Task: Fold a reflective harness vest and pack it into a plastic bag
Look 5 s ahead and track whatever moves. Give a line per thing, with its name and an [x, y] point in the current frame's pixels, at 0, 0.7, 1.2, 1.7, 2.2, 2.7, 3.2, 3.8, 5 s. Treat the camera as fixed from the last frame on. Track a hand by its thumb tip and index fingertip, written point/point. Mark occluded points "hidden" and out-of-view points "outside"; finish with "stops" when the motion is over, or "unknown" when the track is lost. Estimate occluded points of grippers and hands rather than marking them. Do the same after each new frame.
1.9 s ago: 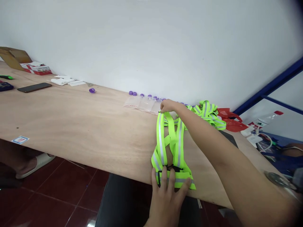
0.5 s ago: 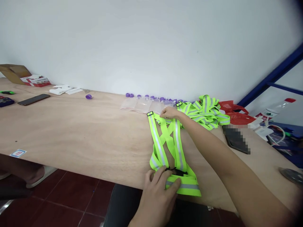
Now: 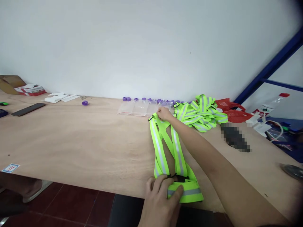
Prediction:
neon yellow reflective harness vest: [172, 159] [171, 160] [171, 160] [173, 165] [174, 162] [169, 153] [169, 153] [170, 157] [175, 172]
left hand: [179, 198]/[183, 187] [173, 200]/[185, 187] [169, 199]/[177, 185] [166, 202]/[179, 194] [167, 197]/[177, 185] [166, 161]/[166, 162] [164, 162]/[164, 163] [167, 192]/[170, 165] [165, 168]/[165, 172]
right hand: [154, 114]/[155, 112] [196, 193]/[185, 176] [193, 202]/[185, 184] [201, 209]/[188, 196] [197, 199]/[190, 196] [182, 160]/[179, 161] [185, 167]/[177, 166] [189, 192]/[181, 176] [196, 180]/[184, 177]

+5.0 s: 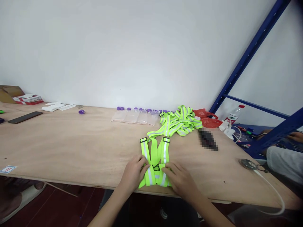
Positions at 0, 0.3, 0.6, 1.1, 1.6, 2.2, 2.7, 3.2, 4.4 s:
neon yellow reflective harness vest: [155, 165] [157, 168] [157, 174] [158, 171] [158, 163] [158, 164] [157, 165] [157, 173] [163, 166]
left hand: [148, 163]/[148, 167] [149, 166]/[151, 170] [150, 204]/[154, 177] [150, 177]/[155, 178] [152, 151]/[153, 156] [158, 176]/[155, 153] [156, 176]/[155, 158] [152, 173]/[158, 167] [152, 160]/[149, 150]
right hand: [170, 170]/[162, 169] [168, 185]/[162, 174] [173, 193]/[163, 182] [170, 187]/[163, 179] [163, 162]/[164, 164] [163, 161]/[164, 162] [163, 164]/[163, 163] [161, 185]/[159, 171] [170, 162]/[166, 160]

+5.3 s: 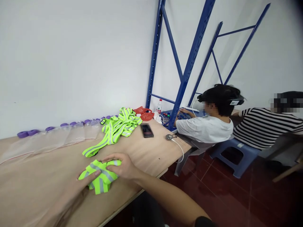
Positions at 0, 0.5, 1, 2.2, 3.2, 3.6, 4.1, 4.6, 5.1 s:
neon yellow reflective harness vest: [100, 175] [83, 163] [84, 156] [92, 153] [88, 157] [85, 161] [90, 154] [84, 160] [89, 154]
clear plastic zip bag: [19, 148] [19, 148] [19, 148] [16, 152] outside [22, 147] [56, 147] [59, 153] [50, 160]
left hand: [102, 167]/[101, 162] [81, 152]/[81, 151] [76, 151]/[79, 150] [17, 167]/[12, 160] outside [10, 156]/[20, 141] [57, 162]/[73, 142] [69, 165]/[80, 145] [71, 163]/[77, 149]
right hand: [104, 169]/[101, 163] [88, 153]/[93, 142] [89, 154]/[87, 150] [92, 151]/[93, 147] [90, 153]/[90, 150] [87, 157]/[88, 150] [93, 159]/[89, 151] [87, 164]/[80, 156] [91, 151]/[96, 145]

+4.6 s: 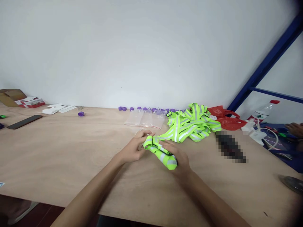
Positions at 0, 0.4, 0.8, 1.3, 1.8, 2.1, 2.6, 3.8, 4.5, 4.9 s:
neon yellow reflective harness vest: [160, 152] [162, 146] [161, 150] [162, 150] [164, 153] [162, 156] [159, 151] [163, 151] [159, 152] [158, 157]
clear plastic zip bag: [144, 135] [138, 138] [142, 156] [149, 170] [149, 170] [149, 171] [145, 168] [145, 167] [144, 173] [147, 178]
left hand: [147, 148]/[158, 135] [149, 148]/[153, 136] [153, 147]/[138, 155] [161, 161]/[165, 159] [164, 159]/[164, 153] [165, 159]/[164, 149] [161, 154]/[159, 144] [158, 147]/[156, 139] [165, 158]/[162, 146] [164, 157]/[163, 150]
right hand: [162, 156]/[160, 147] [165, 145]/[167, 139] [165, 145]/[159, 141] [166, 145]/[160, 139] [167, 148]/[161, 140] [162, 152]/[157, 141] [163, 148]/[160, 138] [167, 147]/[164, 138] [162, 146]/[157, 140] [162, 144]/[159, 142]

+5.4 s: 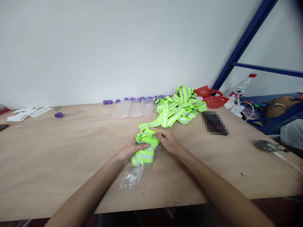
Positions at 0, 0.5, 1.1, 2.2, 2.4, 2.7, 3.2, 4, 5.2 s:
neon yellow reflective harness vest: [146, 146] [147, 146] [144, 154] [144, 155] [143, 155] [146, 153] [142, 158] [147, 140] [145, 156]
clear plastic zip bag: [138, 166] [140, 163] [139, 168] [140, 168] [138, 169] [141, 169] [138, 167] [140, 148] [143, 164]
left hand: [153, 145]/[151, 137] [152, 143]/[144, 128] [154, 145]/[147, 130] [151, 140]/[147, 131] [149, 138]/[148, 133] [150, 137]/[152, 140] [149, 135]/[149, 133] [146, 138]/[145, 136] [148, 141]/[152, 141]
right hand: [153, 133]/[147, 127] [151, 132]/[152, 131] [148, 138]/[151, 139] [151, 133]/[148, 139] [150, 135]/[150, 140] [152, 134]/[153, 133] [149, 137]/[148, 143] [150, 134]/[152, 129] [147, 143]/[147, 135]

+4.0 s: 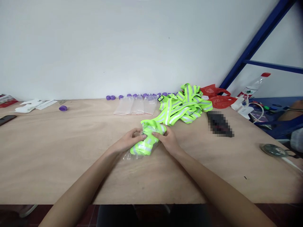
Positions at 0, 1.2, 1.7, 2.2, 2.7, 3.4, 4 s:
neon yellow reflective harness vest: [148, 137] [146, 153] [144, 154] [145, 144] [148, 138] stops
clear plastic zip bag: [142, 145] [144, 161] [143, 159] [142, 149] [148, 140] [146, 139] [146, 137]
left hand: [147, 135]/[147, 133] [150, 138]/[154, 139] [151, 139]/[152, 142] [151, 148]/[149, 125] [148, 141]/[148, 125] [144, 137]/[146, 126] [144, 141]/[147, 126]
right hand: [152, 131]/[154, 127] [148, 140]/[149, 132] [151, 134]/[153, 136] [149, 138]/[148, 131] [153, 137]/[154, 132] [155, 136]/[151, 137] [151, 141]/[147, 142]

